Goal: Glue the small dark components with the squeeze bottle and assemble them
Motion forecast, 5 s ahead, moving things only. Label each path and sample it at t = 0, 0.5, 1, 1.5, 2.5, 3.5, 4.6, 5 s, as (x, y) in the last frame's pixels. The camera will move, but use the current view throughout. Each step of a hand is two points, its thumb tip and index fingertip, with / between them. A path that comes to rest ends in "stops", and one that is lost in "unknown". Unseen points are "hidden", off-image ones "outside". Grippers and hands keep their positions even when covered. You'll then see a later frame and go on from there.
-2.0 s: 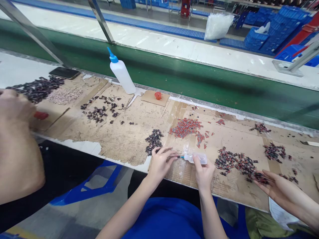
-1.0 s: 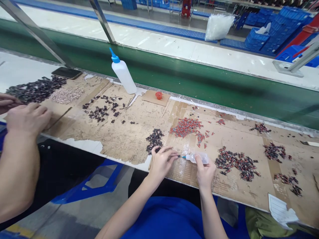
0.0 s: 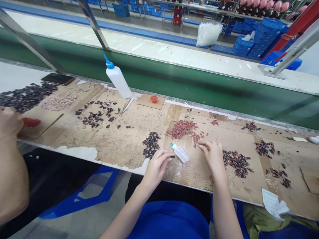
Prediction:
small clear squeeze bottle with teal tip: (181, 154) (181, 154) (181, 154) (181, 154) (181, 154) (211, 158) (193, 155) (192, 154)
small dark component: (173, 157) (181, 155) (181, 157) (185, 155) hidden hidden hidden hidden
tiny red component: (198, 144) (184, 153) (183, 155) (186, 155) hidden hidden hidden hidden
left hand: (169, 157)/(175, 157) (178, 157)/(182, 157) (181, 157)/(184, 159) (185, 159)/(187, 158) (155, 145)/(162, 146) (174, 156)/(172, 155) (172, 157)/(174, 150) (171, 156)/(174, 152)
right hand: (199, 142)/(198, 144) (187, 155)/(185, 155) (182, 156)/(182, 156) (185, 157)/(185, 156) (208, 155)/(210, 151) (212, 154)/(208, 154) (190, 155)/(188, 158) (188, 154)/(188, 158)

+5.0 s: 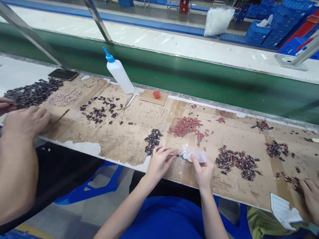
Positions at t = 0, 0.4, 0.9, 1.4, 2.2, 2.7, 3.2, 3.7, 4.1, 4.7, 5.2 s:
small clear squeeze bottle with teal tip: (194, 156) (196, 158) (196, 157) (188, 154) (183, 156) (183, 156) (183, 156) (183, 156) (183, 156) (209, 162) (210, 163)
small dark component: (177, 155) (178, 155) (178, 156) (168, 155) (181, 154) (183, 155) (185, 157) (206, 156) hidden hidden hidden
tiny red component: hidden hidden hidden hidden (193, 153) (185, 155) (186, 157) (208, 156) hidden hidden hidden
left hand: (174, 155)/(177, 151) (174, 154)/(177, 151) (173, 155)/(177, 151) (165, 155)/(169, 156) (178, 156)/(182, 154) (181, 159)/(184, 158) (182, 159)/(184, 160) (188, 158)/(188, 149) (160, 149)/(165, 150) (174, 153)/(179, 153) (168, 150)/(172, 148)
right hand: (192, 154)/(191, 158) (194, 154)/(193, 157) (193, 154)/(193, 157) (182, 152)/(187, 150) (196, 153)/(193, 152) (185, 159)/(183, 157) (185, 160)/(184, 156) (209, 159)/(207, 155) (202, 156)/(205, 149) (202, 159)/(203, 152) (206, 156)/(205, 155)

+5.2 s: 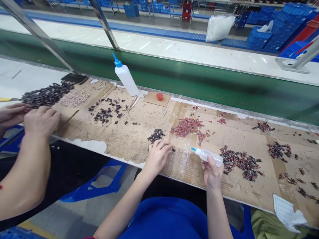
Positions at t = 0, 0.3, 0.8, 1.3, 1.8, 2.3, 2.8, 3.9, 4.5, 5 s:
small clear squeeze bottle with teal tip: (209, 157) (199, 155) (194, 152) (194, 151) (193, 152) (201, 156) (180, 158) stops
small dark component: (173, 150) (176, 151) (177, 152) (177, 152) (177, 153) (176, 152) (175, 153) (188, 154) (190, 155) (192, 155)
tiny red component: hidden hidden hidden hidden hidden hidden (202, 144) (190, 153) (191, 154) (193, 155)
left hand: (170, 150)/(174, 147) (172, 152)/(177, 145) (175, 153)/(176, 149) (174, 152)/(176, 151) (174, 152)/(176, 152) (173, 153)/(176, 151) (172, 153)/(174, 155) (186, 155)/(189, 155) (188, 156)/(191, 155) (191, 158)/(193, 156)
right hand: (206, 155)/(205, 155) (195, 152)/(196, 153) (191, 150)/(190, 154) (191, 149)/(190, 153) (190, 150)/(189, 154) (198, 152)/(198, 153) (203, 147)/(198, 145) (190, 154)/(189, 154) (192, 156)/(191, 155) (194, 156)/(193, 155)

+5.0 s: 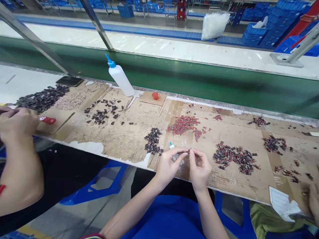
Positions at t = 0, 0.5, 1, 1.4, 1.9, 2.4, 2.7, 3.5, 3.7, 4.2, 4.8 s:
small clear squeeze bottle with teal tip: (177, 155) (177, 155) (177, 155) (177, 155) (193, 154) (204, 153) (198, 152) (195, 151) (194, 151) (195, 151) (180, 148)
small dark component: (188, 151) (189, 153) (197, 152) hidden hidden hidden hidden hidden hidden hidden hidden
small dark component: hidden hidden hidden hidden hidden (178, 152) (178, 152) (179, 152) (179, 152) (179, 152) (169, 149)
tiny red component: (189, 151) (190, 152) (198, 152) hidden hidden hidden hidden hidden hidden hidden hidden
left hand: (187, 154)/(189, 152) (187, 155)/(190, 154) (193, 156)/(194, 147) (160, 148)/(161, 150) (167, 148)/(170, 150) (174, 154)/(177, 151) (175, 153)/(179, 150) (176, 153)/(178, 151) (176, 153)/(178, 151) (176, 153)/(178, 151) (166, 149)/(170, 150)
right hand: (190, 152)/(189, 152) (191, 153)/(189, 153) (201, 154)/(199, 151) (192, 152)/(197, 146) (190, 154)/(190, 152) (205, 152)/(206, 156) (198, 150)/(199, 157) (195, 150)/(194, 154) (194, 150)/(193, 153) (197, 150)/(196, 154) (193, 143)/(192, 144)

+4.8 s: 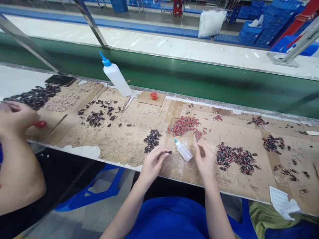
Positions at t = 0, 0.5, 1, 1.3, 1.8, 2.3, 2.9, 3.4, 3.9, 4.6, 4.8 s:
small clear squeeze bottle with teal tip: (184, 151) (184, 151) (184, 151) (184, 151) (184, 151) (184, 151) (185, 151) (208, 157) (193, 157) (191, 157) (189, 157)
small dark component: (170, 152) (177, 151) (182, 152) (182, 153) (184, 153) (219, 151) hidden hidden hidden hidden hidden
tiny red component: hidden hidden (187, 149) (184, 152) (185, 153) (220, 150) hidden hidden hidden hidden hidden
left hand: (167, 152)/(171, 153) (175, 153)/(180, 149) (179, 155)/(184, 152) (180, 155)/(185, 152) (182, 155)/(185, 155) (171, 145)/(171, 135) (161, 136)/(166, 136) (176, 157)/(178, 155) (174, 156)/(176, 155) stops
right hand: (194, 145)/(192, 146) (200, 143)/(196, 139) (187, 152)/(184, 149) (185, 154)/(182, 151) (186, 157)/(182, 154) (219, 153)/(220, 150) (182, 152)/(186, 150) (208, 153)/(208, 151) (191, 153)/(191, 157) stops

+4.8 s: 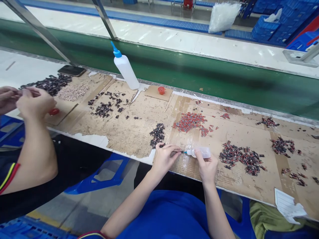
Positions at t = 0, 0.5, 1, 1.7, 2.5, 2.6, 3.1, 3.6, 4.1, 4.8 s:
small clear squeeze bottle with teal tip: (199, 152) (207, 152) (199, 149) (199, 149) (199, 149) (199, 149) (199, 149) (199, 149) (199, 149) (221, 155)
small dark component: (182, 152) (181, 151) (173, 150) (181, 146) (185, 148) (186, 149) (186, 150) (189, 149) hidden hidden
tiny red component: hidden hidden hidden (200, 141) (187, 148) (187, 148) (187, 149) (190, 148) hidden hidden
left hand: (179, 152)/(181, 152) (177, 150)/(181, 150) (169, 149)/(174, 151) (177, 147)/(182, 146) (182, 149)/(187, 150) (183, 150)/(187, 150) (184, 152)/(187, 151) (187, 152)/(188, 150) (159, 127)/(165, 124) (167, 132)/(168, 133)
right hand: (196, 150)/(195, 153) (202, 149)/(202, 151) (215, 135)/(210, 134) (199, 141)/(203, 141) (188, 149)/(185, 147) (188, 150)/(185, 147) (188, 151)/(185, 149) (190, 151)/(187, 147) (206, 150)/(211, 145) (213, 150)/(212, 148)

